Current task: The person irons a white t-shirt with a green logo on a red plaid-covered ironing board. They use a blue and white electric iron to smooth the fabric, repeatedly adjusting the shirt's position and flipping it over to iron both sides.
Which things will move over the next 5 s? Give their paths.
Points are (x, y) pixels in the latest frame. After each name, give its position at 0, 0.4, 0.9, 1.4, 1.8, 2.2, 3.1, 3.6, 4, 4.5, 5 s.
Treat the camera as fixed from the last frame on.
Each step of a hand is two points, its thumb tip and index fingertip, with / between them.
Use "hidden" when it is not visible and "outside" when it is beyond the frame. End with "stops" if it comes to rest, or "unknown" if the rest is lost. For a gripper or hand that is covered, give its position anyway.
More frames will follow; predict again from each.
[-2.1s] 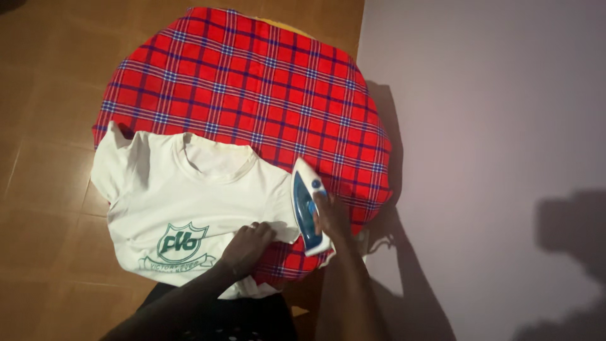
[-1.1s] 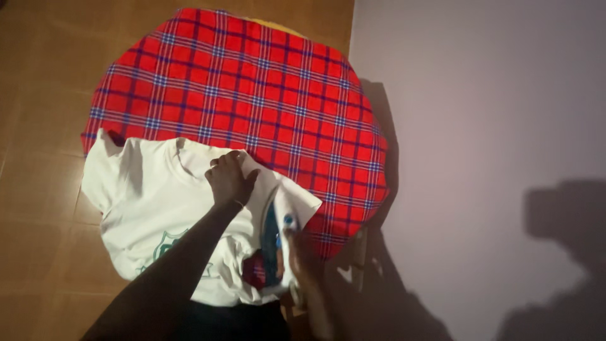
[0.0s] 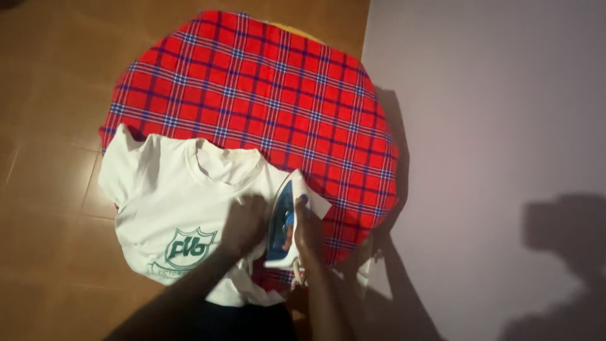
blue and white electric iron: (287, 222) (283, 227) (282, 236) (312, 228) (305, 239) (306, 239) (281, 204) (281, 219) (285, 233) (279, 223) (293, 214)
white t-shirt with green logo: (199, 218) (199, 218) (198, 215) (203, 219) (204, 221) (193, 211) (193, 212) (193, 212) (190, 211) stops
left hand: (265, 215)/(260, 199) (244, 267)/(254, 248) (241, 277)/(259, 256) (246, 286)/(259, 261) (254, 251)/(256, 241) (264, 161)/(255, 164) (263, 245)/(262, 233) (254, 250)/(258, 240) (256, 168)/(244, 155) (253, 156)/(253, 153) (250, 165)/(252, 157)
right hand: (299, 198)/(290, 213) (293, 200)/(287, 215) (298, 211)/(292, 222) (340, 206)/(323, 220) (331, 214)/(314, 230) (305, 225)/(310, 241) (282, 183)/(284, 200) (282, 195)/(280, 206) (296, 207)/(294, 220) (282, 195)/(280, 217) (311, 189)/(299, 205)

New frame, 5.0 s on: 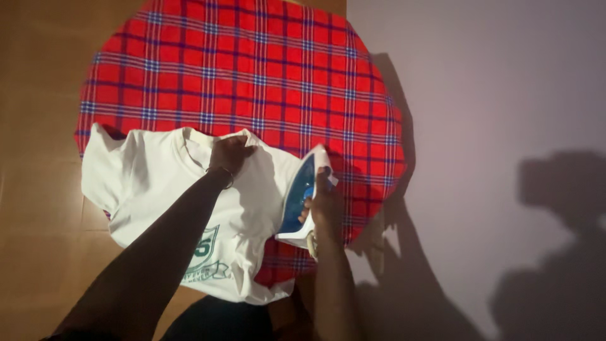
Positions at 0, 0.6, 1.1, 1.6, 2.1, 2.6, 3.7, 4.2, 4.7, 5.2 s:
blue and white electric iron: (306, 198) (298, 199) (280, 172) (270, 174) (262, 165) (271, 156) (286, 165) (319, 165) (361, 148) (365, 152)
white t-shirt with green logo: (192, 208) (189, 207) (188, 211) (186, 209) (187, 210) (187, 207) (189, 213) (192, 213) (205, 224) (206, 220)
left hand: (251, 154)/(252, 145) (242, 151)/(231, 137) (259, 229)/(255, 212) (231, 149)/(222, 135) (221, 114)/(219, 117) (221, 125)/(212, 107) (263, 222)/(263, 208) (277, 220)/(273, 211) (211, 247)/(214, 238) (148, 262)/(128, 256)
right hand: (321, 169)/(309, 187) (304, 170)/(299, 192) (288, 137)/(286, 154) (284, 151)/(282, 166) (264, 152)/(264, 162) (286, 133)/(281, 152) (306, 133)/(298, 154) (336, 136)/(335, 148) (358, 165)/(365, 166) (284, 254)/(289, 253)

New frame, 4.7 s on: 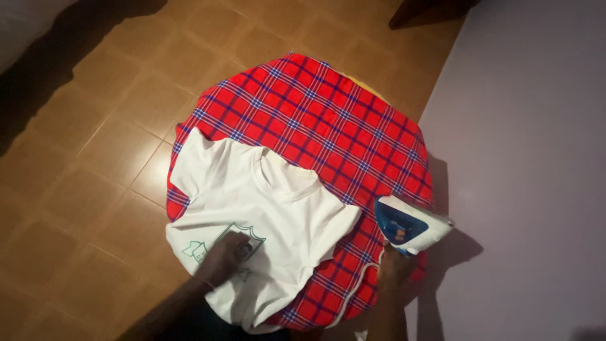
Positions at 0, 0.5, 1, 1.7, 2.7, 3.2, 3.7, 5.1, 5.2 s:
blue and white electric iron: (409, 224) (412, 230) (412, 230) (412, 230) (366, 246) (332, 225) (297, 198) (252, 230) (285, 215)
white t-shirt with green logo: (250, 227) (248, 226) (247, 241) (291, 199) (278, 208) (273, 204) stops
left hand: (241, 250)/(247, 244) (185, 237)/(172, 225) (194, 214)/(218, 221) (211, 224)/(207, 206) (225, 198)/(211, 204) (214, 190)/(206, 195) (252, 163)/(218, 145) (244, 210)/(248, 191) (266, 213)/(271, 185)
right hand: (394, 242)/(398, 246) (290, 292)/(294, 294) (322, 255)/(325, 233) (355, 280)/(366, 249) (375, 238)/(372, 244) (334, 209)/(333, 223) (306, 176)/(301, 194) (250, 214)/(260, 229) (290, 205)/(293, 218)

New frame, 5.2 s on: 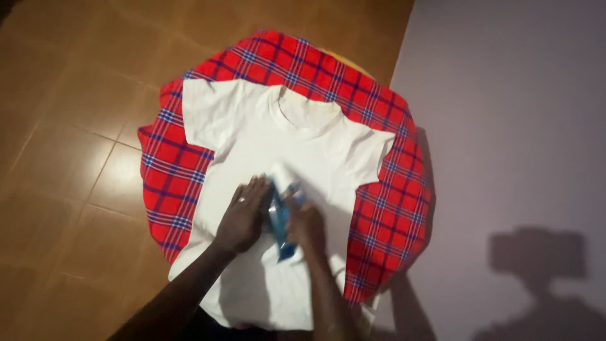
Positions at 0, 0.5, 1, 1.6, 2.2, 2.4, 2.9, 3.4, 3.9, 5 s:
blue and white electric iron: (284, 210) (323, 170) (328, 248) (335, 259) (260, 272) (304, 257) (224, 270) (238, 217) (250, 191) (213, 141)
white t-shirt with green logo: (276, 197) (276, 197) (276, 197) (276, 197) (285, 192) (284, 192) (277, 196) (277, 191) (280, 195) (273, 168)
left hand: (263, 212)/(263, 182) (279, 221)/(270, 187) (274, 233)/(268, 196) (236, 241)/(221, 204) (208, 233)/(197, 233) (205, 239)/(199, 235) (191, 238)/(187, 236) (184, 239)/(178, 239) (199, 179)/(205, 196) (197, 93)/(190, 99)
right hand: (287, 200)/(290, 212) (347, 144)/(330, 167) (342, 231)/(330, 250) (343, 230)/(335, 251) (266, 248)/(269, 249) (318, 232)/(306, 252) (222, 247)/(234, 246) (244, 191)/(240, 200) (262, 159)/(258, 178) (223, 129)/(221, 151)

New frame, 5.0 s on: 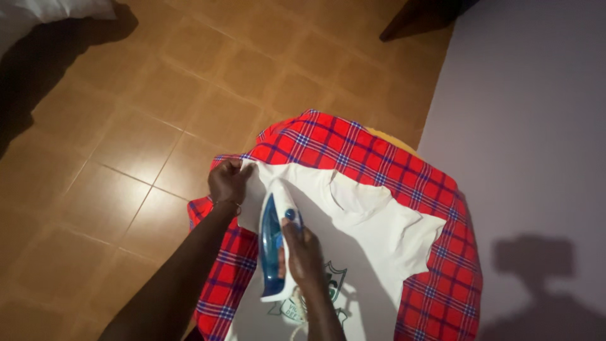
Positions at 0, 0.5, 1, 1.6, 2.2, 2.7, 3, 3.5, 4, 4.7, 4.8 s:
blue and white electric iron: (278, 240) (255, 230) (266, 197) (273, 184) (266, 193) (285, 209) (314, 205) (290, 276) (375, 302) (467, 296) (461, 314)
white t-shirt with green logo: (331, 260) (326, 254) (330, 257) (336, 261) (330, 260) (330, 260) (320, 271) (331, 276) stops
left hand: (252, 165)/(244, 169) (253, 164)/(244, 161) (251, 166)/(244, 161) (248, 170)/(246, 171) (237, 171)/(236, 180) (253, 199)/(239, 206) (250, 196)/(236, 204) (262, 270)/(248, 268) (261, 316)/(242, 314) (263, 325)/(248, 317) (263, 323)/(251, 312)
right hand: (284, 218)/(278, 236) (268, 204)/(260, 212) (276, 177)/(268, 190) (286, 157)/(275, 174) (279, 165)/(270, 182) (287, 183)/(284, 201) (321, 185)/(314, 204) (297, 264)/(300, 273) (398, 292)/(382, 302) (452, 328)/(467, 315) (451, 337)/(476, 330)

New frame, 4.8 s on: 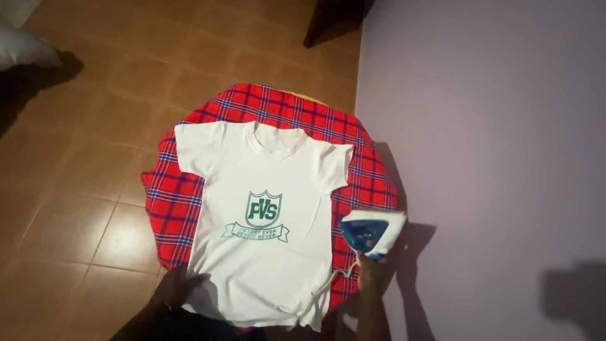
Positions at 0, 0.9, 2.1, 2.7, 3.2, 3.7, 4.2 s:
blue and white electric iron: (372, 232) (366, 234) (257, 201) (272, 183) (248, 219) (238, 171) (280, 214)
white t-shirt with green logo: (263, 217) (252, 224) (230, 213) stops
left hand: (206, 277)/(197, 274) (190, 306)/(189, 301) (219, 181)/(223, 157) (236, 168)/(233, 145) (227, 153)/(224, 148) (217, 147)/(220, 146) (226, 150)/(216, 143)
right hand: (362, 247)/(381, 238) (310, 287)/(319, 286) (258, 179)/(259, 197) (274, 153)/(274, 171) (257, 187)/(252, 212) (233, 144)/(238, 163) (293, 190)/(284, 209)

